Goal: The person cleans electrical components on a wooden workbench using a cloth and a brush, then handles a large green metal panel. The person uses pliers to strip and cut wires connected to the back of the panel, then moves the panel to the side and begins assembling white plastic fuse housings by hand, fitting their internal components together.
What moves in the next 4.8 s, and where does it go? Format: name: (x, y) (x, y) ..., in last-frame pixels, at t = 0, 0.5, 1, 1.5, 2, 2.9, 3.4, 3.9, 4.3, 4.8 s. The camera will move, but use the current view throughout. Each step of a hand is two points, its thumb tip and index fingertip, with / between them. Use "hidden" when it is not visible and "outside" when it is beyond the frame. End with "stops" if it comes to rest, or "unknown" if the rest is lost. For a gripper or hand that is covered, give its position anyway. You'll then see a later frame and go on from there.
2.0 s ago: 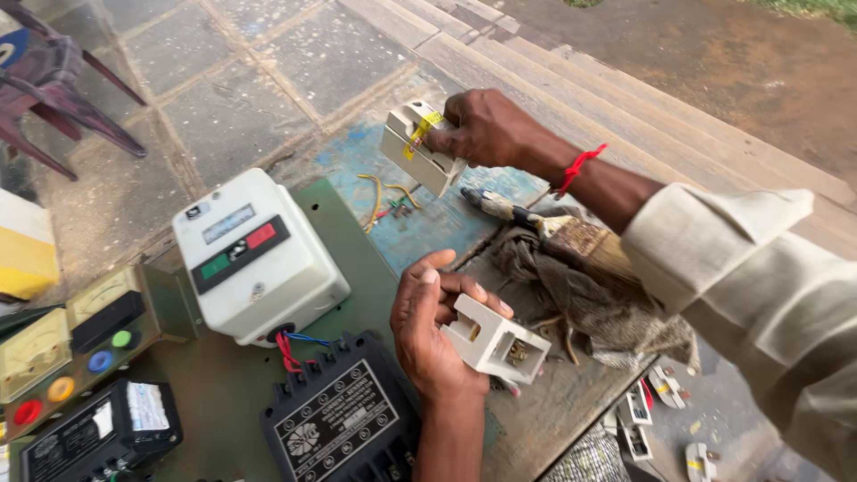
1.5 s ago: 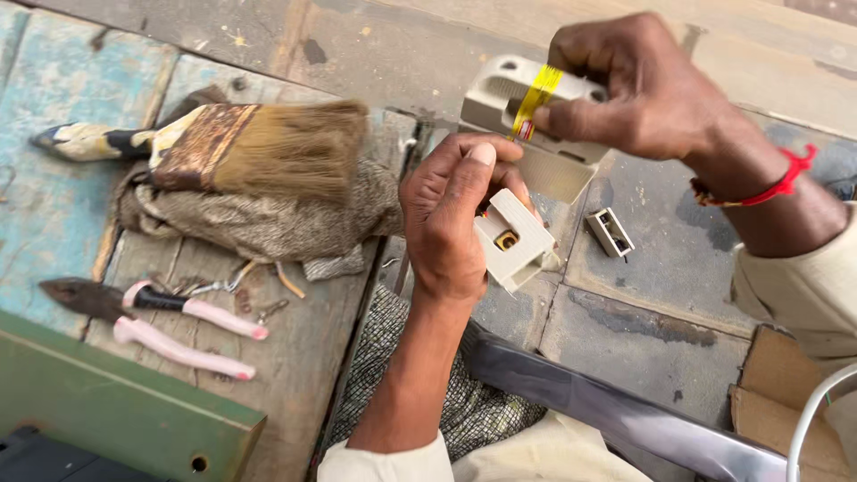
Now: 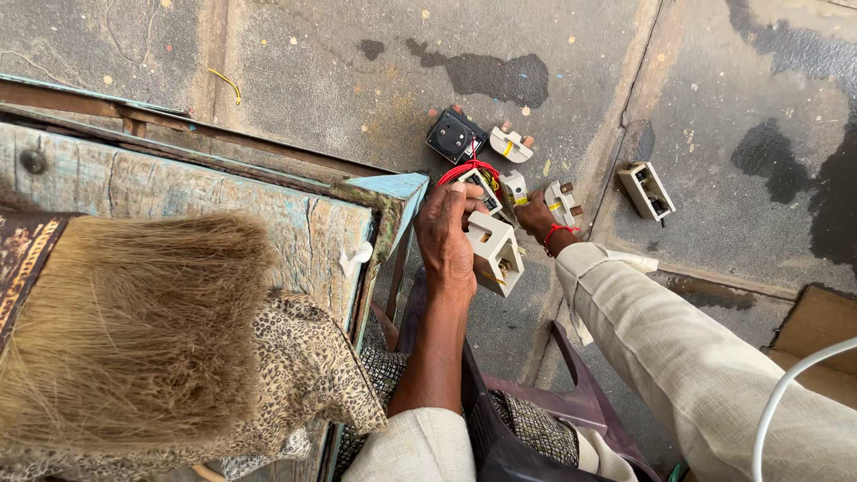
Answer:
white fuse base with brass contacts: (494, 253) (514, 272) outside outside outside outside outside outside outside outside
left hand: (455, 186)/(478, 193) (491, 202)/(513, 205) unknown
right hand: (514, 207)/(531, 199) (488, 193)/(481, 163) outside outside outside outside outside outside outside outside

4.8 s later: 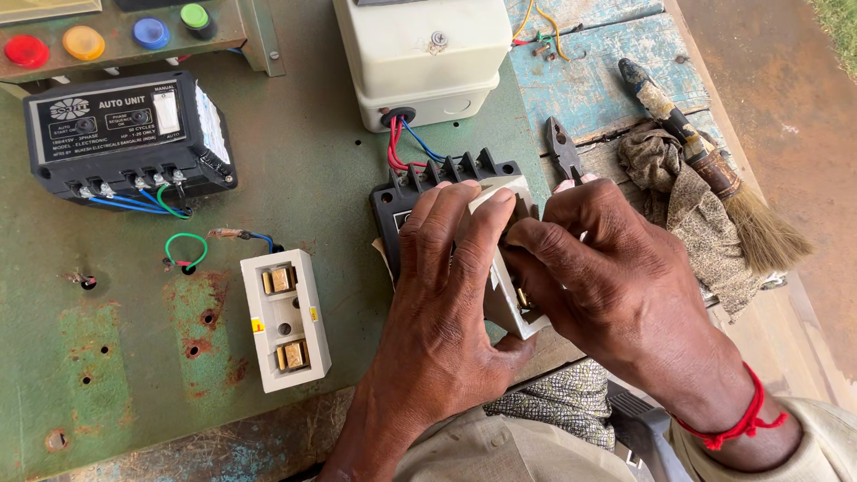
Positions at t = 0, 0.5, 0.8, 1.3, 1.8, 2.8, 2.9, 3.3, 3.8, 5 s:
white fuse base with brass contacts: (506, 257) (517, 263) (516, 263) (521, 260) (519, 254) (534, 245) (538, 245) (549, 250) stops
left hand: (534, 326)/(502, 198) (539, 332)/(510, 201) (538, 329)/(513, 203) (544, 327)/(520, 200) (551, 329)/(487, 183) (553, 322)/(552, 213) (546, 314)/(549, 206) (566, 322)/(517, 192) (563, 326)/(521, 184) (564, 314)/(544, 198)
right hand: (512, 270)/(508, 223) (523, 278)/(524, 231) (526, 268)/(525, 228) (535, 279)/(532, 225) (576, 263)/(582, 225) (545, 231)/(559, 213) (553, 241)/(573, 214) (653, 255)/(624, 218) (572, 296)/(550, 262) (545, 281)/(542, 244)

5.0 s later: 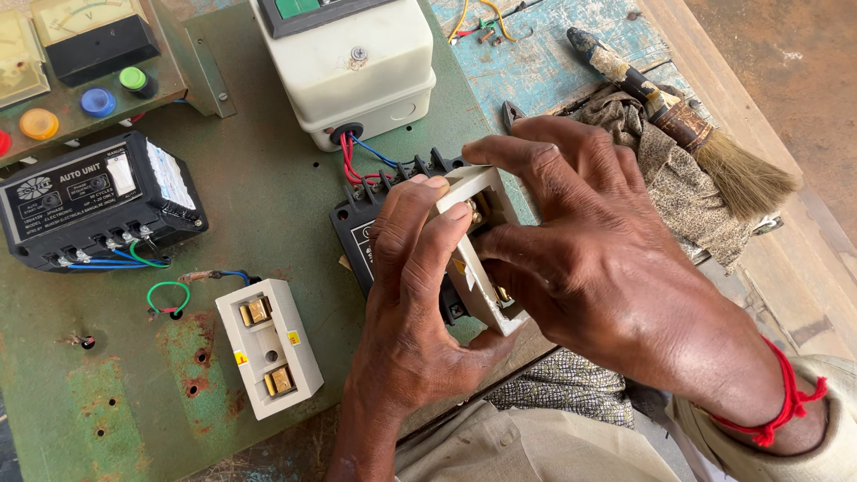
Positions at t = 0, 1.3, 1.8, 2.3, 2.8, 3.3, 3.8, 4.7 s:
white fuse base with brass contacts: (485, 248) (512, 256) (517, 251) (514, 251) (531, 238) (600, 251) (631, 241) (629, 216)
left hand: (521, 309)/(457, 208) (501, 280)/(500, 211) (537, 297)/(516, 203) (521, 289)/(500, 184) (557, 306)/(514, 191) (545, 246)/(560, 221) (567, 228)/(561, 233) (560, 274)/(560, 254)
right hand: (488, 283)/(476, 248) (527, 264)/(519, 210) (527, 256)/(512, 210) (544, 270)/(527, 203) (557, 253)/(530, 211) (616, 219)/(576, 201) (650, 204)/(580, 194) (650, 182)/(600, 188)

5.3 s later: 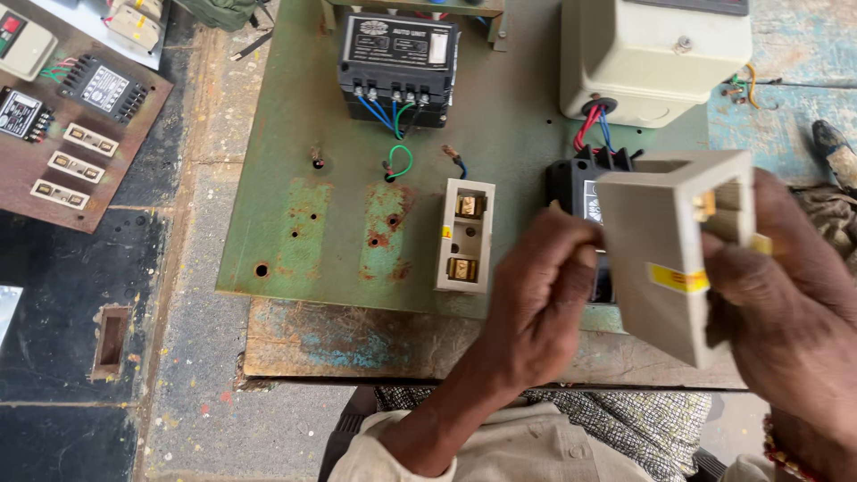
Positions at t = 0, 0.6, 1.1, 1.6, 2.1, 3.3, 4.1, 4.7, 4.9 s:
white fuse base with brass contacts: (676, 252) (382, 234) (375, 235) (376, 230) (376, 225) (385, 224) (394, 225) (399, 223) (405, 222)
left hand: (586, 251)/(602, 252) (420, 269)/(346, 201) (385, 254)/(350, 218) (380, 241)/(353, 209) (382, 242)/(351, 208) (402, 243)/(350, 209) (422, 250)/(369, 227) (430, 253)/(378, 237) (435, 278)/(361, 212)
right hand: (711, 245)/(683, 187) (412, 256)/(420, 193) (501, 249)/(487, 231) (503, 264)/(492, 231) (499, 266)/(489, 230) (436, 198)/(395, 164) (430, 208)/(396, 165) (434, 217)/(419, 167) (489, 270)/(488, 199)

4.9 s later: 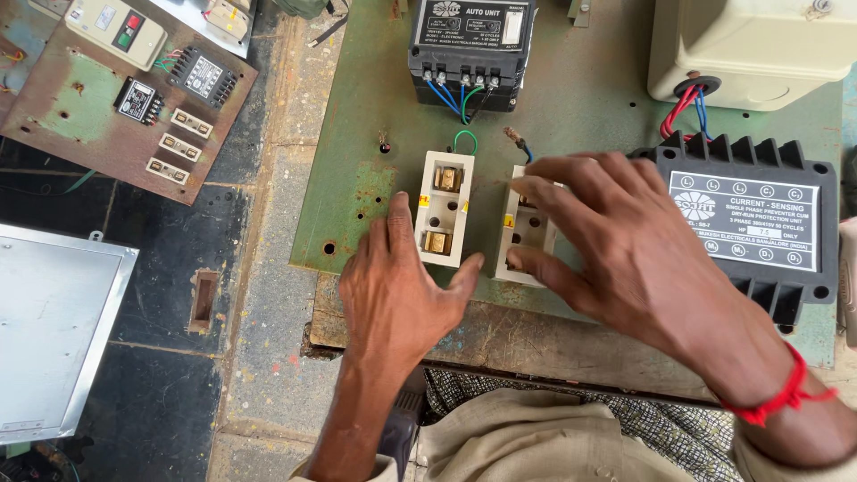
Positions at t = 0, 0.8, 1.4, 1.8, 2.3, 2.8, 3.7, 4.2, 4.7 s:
white fuse base with brass contacts: (443, 209) (456, 201) (452, 209) (514, 209) (637, 171) (629, 161) (608, 92) (581, 25) outside
green metal panel with mounted electrical components: (565, 127) (565, 127) (565, 127) (637, 184) (721, 201) (715, 197) (846, 146) (763, 78) (686, 17)
left hand: (473, 266)/(401, 199) (442, 298)/(465, 240) (435, 298)/(487, 269) (542, 340)/(561, 299) (647, 322)/(740, 246) (625, 317)/(693, 252) (497, 314)/(617, 199) unknown
right hand: (528, 260)/(530, 187) (535, 288)/(527, 261) (544, 303)/(532, 279) (676, 328)/(681, 289) outside outside outside outside (856, 369)/outside

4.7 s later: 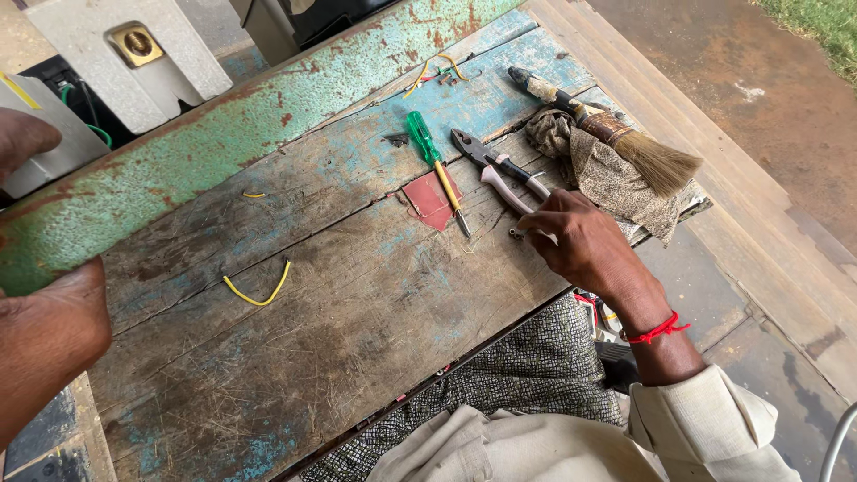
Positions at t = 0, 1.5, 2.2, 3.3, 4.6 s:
green metal panel with mounted electrical components: (248, 114) outside outside stops
left hand: (115, 281)/(75, 191) outside outside outside outside
right hand: (530, 239)/(524, 227) (149, 74)/(141, 83) (105, 25)/(99, 35) (114, 35)/(101, 39) (70, 98)/(92, 55)

